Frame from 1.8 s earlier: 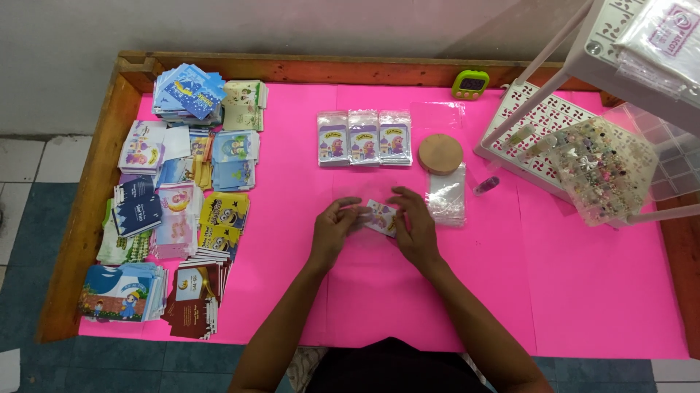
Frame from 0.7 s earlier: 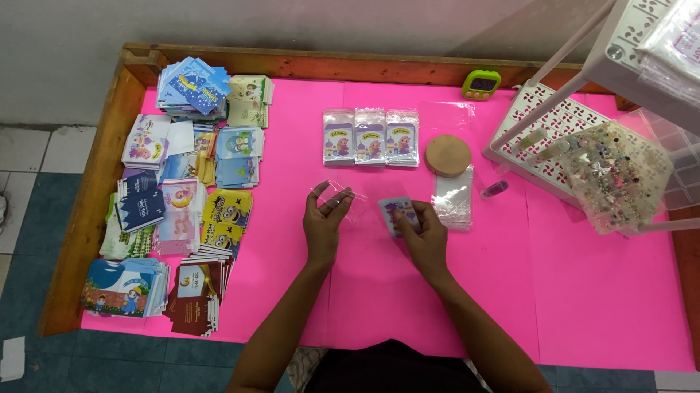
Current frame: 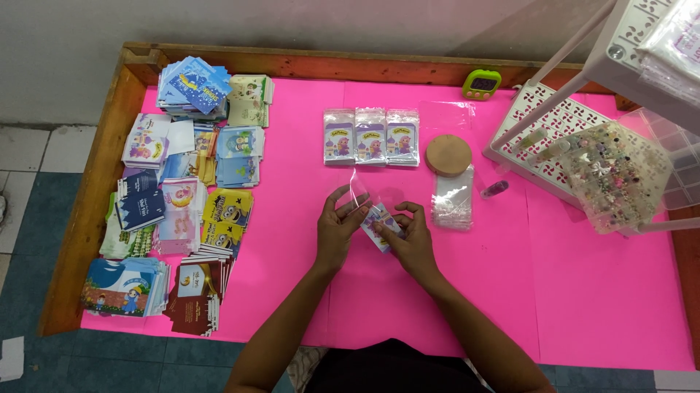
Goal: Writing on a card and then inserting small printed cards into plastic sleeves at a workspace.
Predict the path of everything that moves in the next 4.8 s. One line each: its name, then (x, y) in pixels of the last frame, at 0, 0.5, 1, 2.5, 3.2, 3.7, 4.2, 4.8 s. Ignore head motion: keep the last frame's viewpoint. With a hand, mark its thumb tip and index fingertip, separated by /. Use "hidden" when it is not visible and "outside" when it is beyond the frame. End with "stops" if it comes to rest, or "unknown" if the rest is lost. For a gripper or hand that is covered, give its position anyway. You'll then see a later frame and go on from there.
purple cartoon-printed cards: (381, 226) (376, 217) (374, 210) (378, 203) (382, 199) (382, 199) (382, 199) (383, 206)
clear plastic sleeve: (354, 196) (360, 198) (371, 209) (382, 204) stops
left hand: (366, 210)/(348, 188) (365, 208)/(341, 183) (383, 216)/(368, 188) (368, 210)/(365, 202) (370, 211)/(365, 200) (370, 210)/(364, 203) stops
right hand: (377, 227)/(396, 210) (385, 224)/(402, 207) (390, 223)/(406, 206) (409, 212)/(430, 190) (401, 214)/(430, 189) stops

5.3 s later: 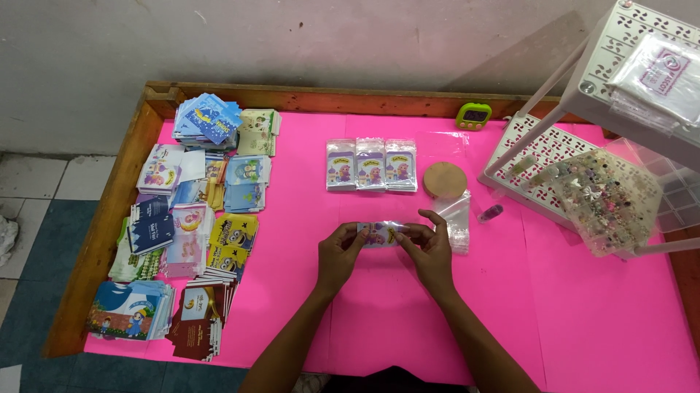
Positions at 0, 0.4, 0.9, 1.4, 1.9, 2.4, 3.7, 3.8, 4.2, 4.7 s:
purple cartoon-printed cards: (380, 234) (378, 234) (378, 235) (380, 239) (379, 242) (380, 237) (364, 245) (373, 231) (384, 227) (379, 221)
clear plastic sleeve: (383, 234) (382, 234) (382, 235) (383, 239) (381, 242) (378, 230) (360, 239) (371, 228) (384, 223) (378, 217)
left hand: (366, 232)/(368, 228) (366, 232)/(366, 226) (366, 232)/(366, 227) (369, 234)/(370, 229) (367, 238)/(366, 226) (374, 243)/(368, 237) (358, 226)/(358, 223) (368, 229)/(360, 217) (376, 240)/(377, 240) (369, 235)/(367, 233)
right hand: (394, 238)/(420, 211) (394, 240)/(421, 210) (392, 241)/(416, 210) (393, 242)/(416, 210) (393, 241)/(414, 210) (392, 240)/(397, 227) (380, 257)/(376, 251) (386, 249)/(383, 243) (382, 249)/(389, 236) (396, 242)/(405, 226)

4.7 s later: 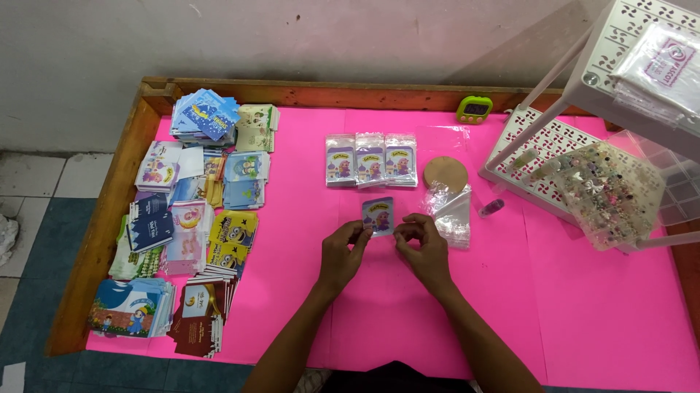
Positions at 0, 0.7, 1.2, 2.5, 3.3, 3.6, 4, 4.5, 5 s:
purple cartoon-printed cards: (378, 216) (389, 212) (398, 162) (399, 164) (397, 165) stops
clear plastic sleeve: (377, 212) (389, 207) (398, 158) (399, 159) (397, 159) stops
left hand: (369, 230)/(367, 228) (368, 228)/(367, 223) (374, 233)/(371, 223) (376, 238)/(374, 224) (379, 241)/(377, 228) (374, 239)/(374, 237) (344, 230)/(342, 221) (261, 203)/(241, 195) (249, 199)/(240, 192)
right hand: (396, 237)/(405, 220) (399, 230)/(408, 220) (412, 172)/(421, 166) (393, 189)/(410, 151) (406, 183)/(415, 159) (404, 186)/(407, 172) (348, 225)/(342, 218) (280, 197)/(278, 188) (270, 181)/(272, 180)

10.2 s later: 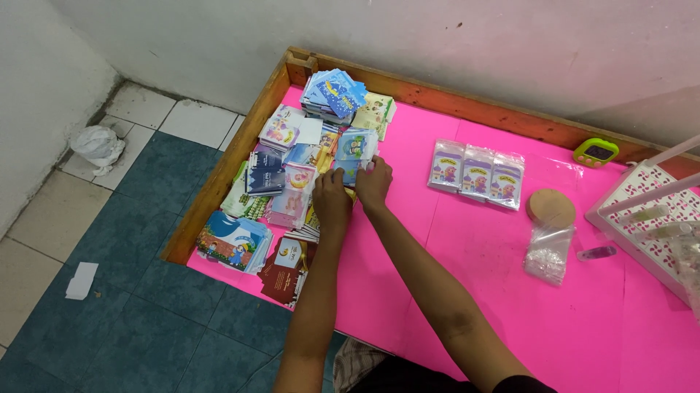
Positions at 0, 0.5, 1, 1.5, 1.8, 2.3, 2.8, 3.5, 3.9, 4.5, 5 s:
stack of light blue printed cards: (354, 156) (353, 156) (357, 159) (405, 196) (435, 229) (432, 240) (399, 235) (422, 240) (425, 240) (430, 242) (432, 245)
left hand: (337, 183)/(343, 171) (337, 183)/(342, 171) (335, 181)/(336, 162) (377, 189)/(364, 179) (356, 215)/(348, 198) (375, 203)/(364, 192) (391, 230)/(383, 230) (410, 236)/(406, 230) (424, 248)/(400, 207) (426, 256)/(412, 232) (423, 252)/(412, 225)
right hand: (360, 169)/(371, 158) (359, 165)/(369, 155) (359, 171)/(392, 154) (408, 211)/(434, 189) (440, 244)/(463, 222) (439, 257)/(458, 232) (431, 264)/(440, 245) (430, 251)/(439, 232) (448, 247)/(437, 233) (438, 267)/(459, 229) (451, 255)/(454, 236)

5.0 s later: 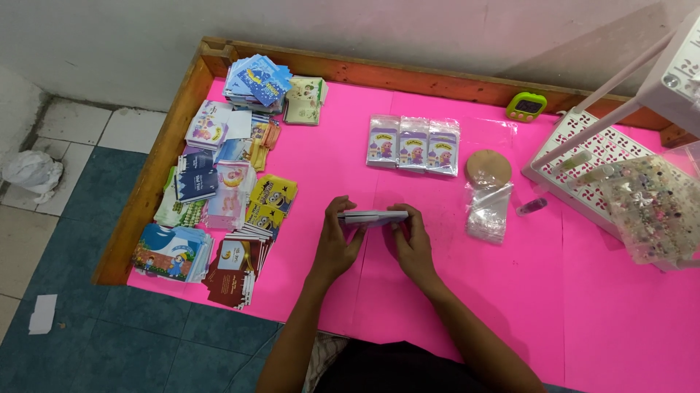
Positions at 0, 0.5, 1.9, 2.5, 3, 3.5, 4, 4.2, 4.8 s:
stack of light blue printed cards: (373, 217) (373, 212) (346, 207) stops
light blue card with white back: hidden hidden hidden hidden hidden (341, 202) (434, 208) (424, 216) (417, 214)
left hand: (364, 226)/(347, 201) (351, 225)/(342, 206) (325, 198)/(318, 179) (333, 201)/(320, 179) (332, 199)/(320, 181) (326, 189)/(325, 184) (410, 215)/(420, 215) (396, 225)/(409, 224) (413, 234)/(418, 220)
right hand: (392, 225)/(392, 205) (393, 221)/(394, 211) (373, 217)/(376, 204) (370, 209)/(370, 198) (387, 209)/(386, 197) (419, 216)/(412, 209) (463, 214)/(458, 202) (460, 217)/(460, 212) (518, 200)/(529, 197)

